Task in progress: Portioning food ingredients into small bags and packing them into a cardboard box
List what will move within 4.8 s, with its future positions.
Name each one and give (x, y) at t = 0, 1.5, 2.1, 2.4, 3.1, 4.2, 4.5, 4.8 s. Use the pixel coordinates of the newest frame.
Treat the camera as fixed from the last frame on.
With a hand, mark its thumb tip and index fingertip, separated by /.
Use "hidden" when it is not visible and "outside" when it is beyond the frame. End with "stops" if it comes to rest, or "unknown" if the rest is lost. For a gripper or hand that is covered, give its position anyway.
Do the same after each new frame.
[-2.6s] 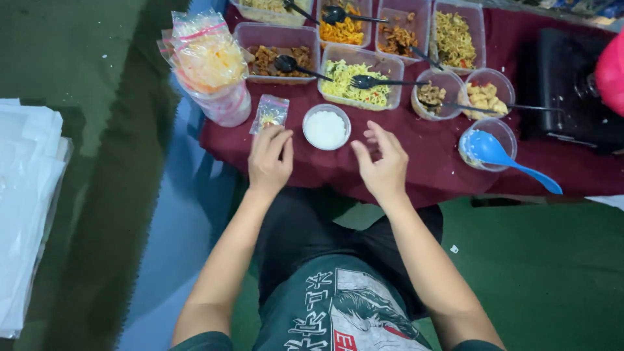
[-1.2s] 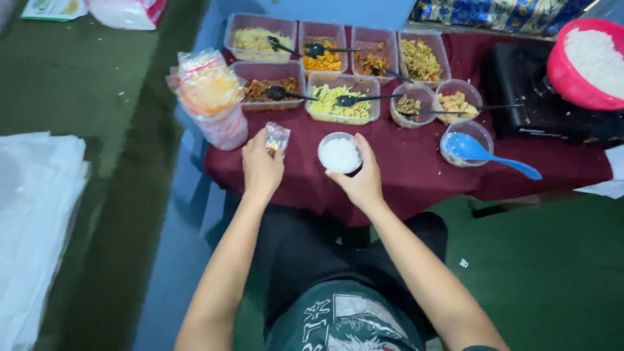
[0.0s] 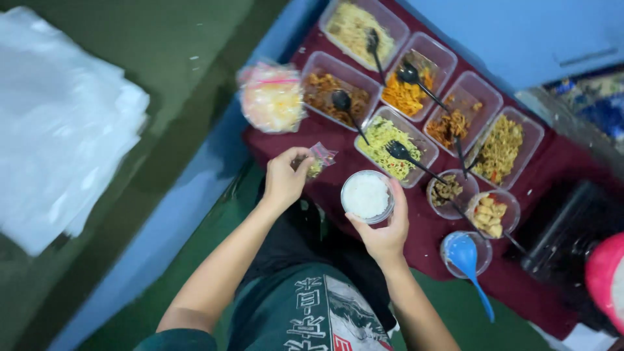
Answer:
small zip bag of food: (318, 161) outside outside outside outside outside stops
clear plastic cup: (368, 197) (54, 106) (28, 99) (33, 95) (53, 93) outside (11, 128) (25, 129)
molded portion of white rice: (366, 196) (70, 106) (40, 100) (46, 97) (66, 93) outside (33, 128) (47, 128)
left hand: (312, 161)/(313, 155) outside outside outside outside (4, 198)/outside (12, 200)/outside outside
right hand: (347, 213)/(396, 181) (69, 147)/(28, 55) (38, 135)/outside (39, 130)/(4, 49) (37, 124)/(41, 62) outside (22, 150)/outside (37, 150)/outside

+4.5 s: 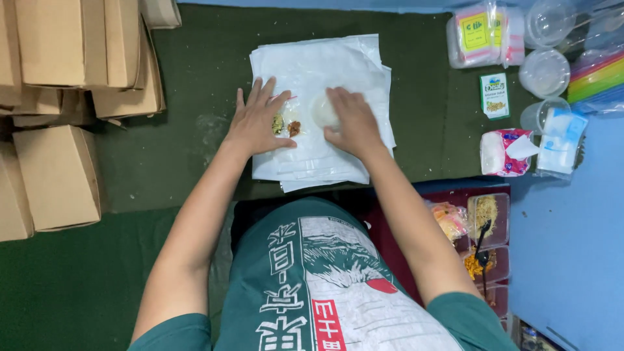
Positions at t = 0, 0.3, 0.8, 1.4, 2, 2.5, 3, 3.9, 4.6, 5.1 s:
clear plastic cup: (330, 110) (327, 110) (403, 106) (427, 107) stops
brown cardboard meal box: hidden hidden hidden hidden outside outside outside (206, 113) (213, 118) (191, 123)
left hand: (296, 149)/(289, 95) (301, 135)/(291, 90) (325, 76)/(354, 77) (360, 85)/(365, 72) (346, 144)/(344, 149) outside outside (230, 153)/(182, 126) (205, 150)/(183, 131) (105, 160)/(137, 150)
right hand: (327, 130)/(327, 90) (326, 131)/(327, 89) (383, 117)/(424, 87) (412, 112)/(420, 93) (360, 82)/(364, 53) (328, 101)/(336, 65) (313, 116)/(316, 82) (308, 137)/(313, 105) (257, 168)/(233, 144) (257, 166)/(240, 140)

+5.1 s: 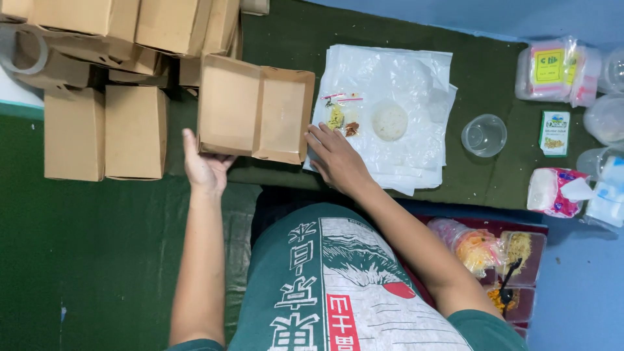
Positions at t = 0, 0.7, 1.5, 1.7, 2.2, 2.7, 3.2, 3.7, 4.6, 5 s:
small zip bag of food: (343, 115) (343, 115) (339, 117) (339, 116) (339, 117) (340, 119) (345, 123) (349, 120) (277, 109) (277, 87)
left hand: (182, 130)/(206, 126) (267, 142)/(244, 127) (306, 151)/(303, 142) (305, 151)/(303, 143) (307, 150)/(305, 144) (313, 138)/(313, 125) (336, 115)/(340, 112) (343, 111)/(346, 109) (284, 148)/(277, 133) (284, 135)/(281, 118)
right hand: (311, 162)/(303, 134) (357, 123)/(362, 101) (341, 105)/(342, 102) (340, 105)/(342, 102) (338, 104)/(340, 102) (346, 106)/(342, 107) (354, 114)/(351, 108) (355, 113)/(351, 109) (282, 98)/(282, 98) (303, 75)/(301, 63)

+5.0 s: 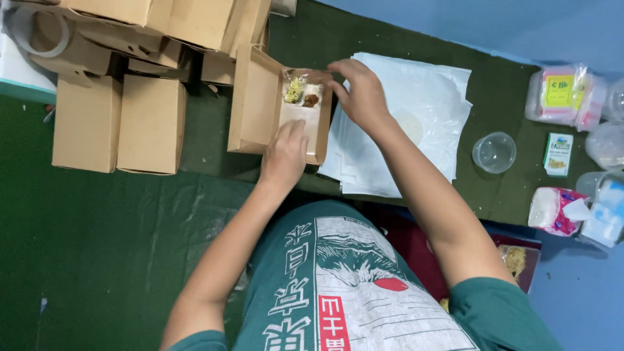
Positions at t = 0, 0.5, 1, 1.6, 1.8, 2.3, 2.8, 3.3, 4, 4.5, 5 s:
white wrapping sheet: (408, 125) (408, 125) (408, 125) (402, 130) (405, 127) (410, 121) (413, 118) (412, 119) (409, 122) (419, 136) (413, 141)
left hand: (305, 138)/(304, 122) (312, 123)/(313, 93) (333, 127)/(338, 105) (361, 165)/(362, 161) (366, 159)/(365, 159) (376, 136)/(375, 140) (393, 142)/(402, 128) (410, 136)/(407, 133) (411, 138)/(409, 122) (421, 126)/(437, 119) (404, 137)/(402, 144)
right hand: (330, 81)/(329, 69) (407, 158)/(413, 148) (440, 157)/(452, 145) (413, 179)/(417, 169) (411, 179)/(417, 165) (441, 149)/(439, 145) (444, 135)/(440, 133) (440, 103)/(462, 71) (445, 108)/(443, 107) (446, 136)/(441, 144) (423, 161)/(432, 146)

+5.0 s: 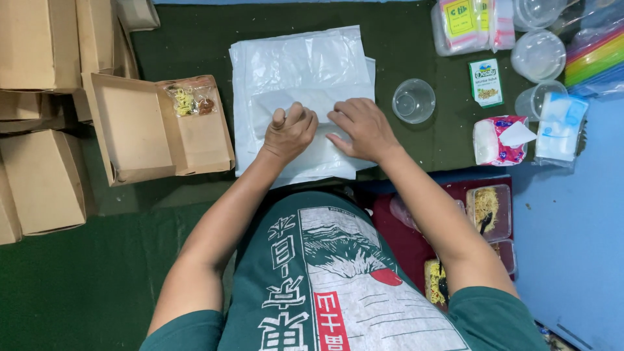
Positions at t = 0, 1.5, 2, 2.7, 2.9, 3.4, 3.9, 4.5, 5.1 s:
white wrapping sheet: (320, 115) (314, 109) (314, 109) (308, 110) (302, 110) (299, 109) (293, 110) (304, 108) (337, 111)
left hand: (305, 115)/(307, 122) (312, 138)/(273, 101) (312, 150)/(273, 101) (299, 153)/(248, 113) (302, 152)/(262, 107) (283, 111)/(276, 95) (272, 113)/(264, 102) (292, 109)/(287, 103) (326, 97)/(324, 100)
right hand: (327, 134)/(329, 116) (317, 142)/(344, 94) (317, 143)/(343, 95) (314, 144)/(343, 98) (304, 149)/(331, 94) (299, 150)/(308, 104) (301, 154)/(303, 112) (302, 157)/(307, 116) (343, 130)/(346, 110)

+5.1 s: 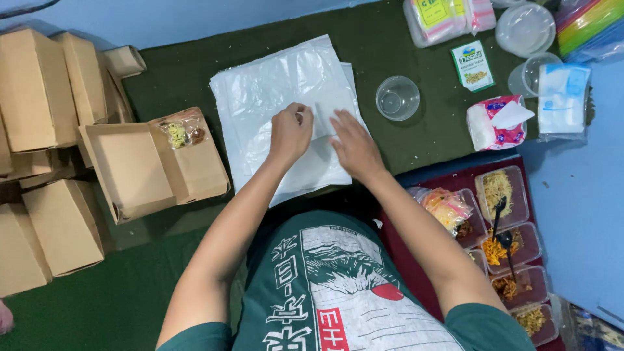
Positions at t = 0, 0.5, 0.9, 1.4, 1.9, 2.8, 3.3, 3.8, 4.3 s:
molded portion of white rice: hidden hidden hidden hidden hidden (248, 135) (256, 127) (280, 120) (248, 143)
white wrapping sheet: (322, 122) (324, 114) (323, 116) (303, 118) (286, 124) (296, 120) (298, 115) (323, 111) (304, 129)
left hand: (307, 110)/(307, 113) (309, 127)/(311, 112) (311, 125)/(313, 113) (308, 133)/(309, 131) (299, 144)/(296, 136) (289, 128)/(270, 115) (303, 123)/(283, 112) (292, 117)/(285, 104) (303, 132)/(296, 124)
right hand: (330, 139)/(330, 119) (333, 107)/(334, 91) (329, 102)/(334, 97) (303, 106)/(308, 104) (284, 108)/(289, 111) (304, 129)/(315, 103) (306, 127)/(313, 107) (328, 104)/(325, 102) (306, 126)/(308, 113)

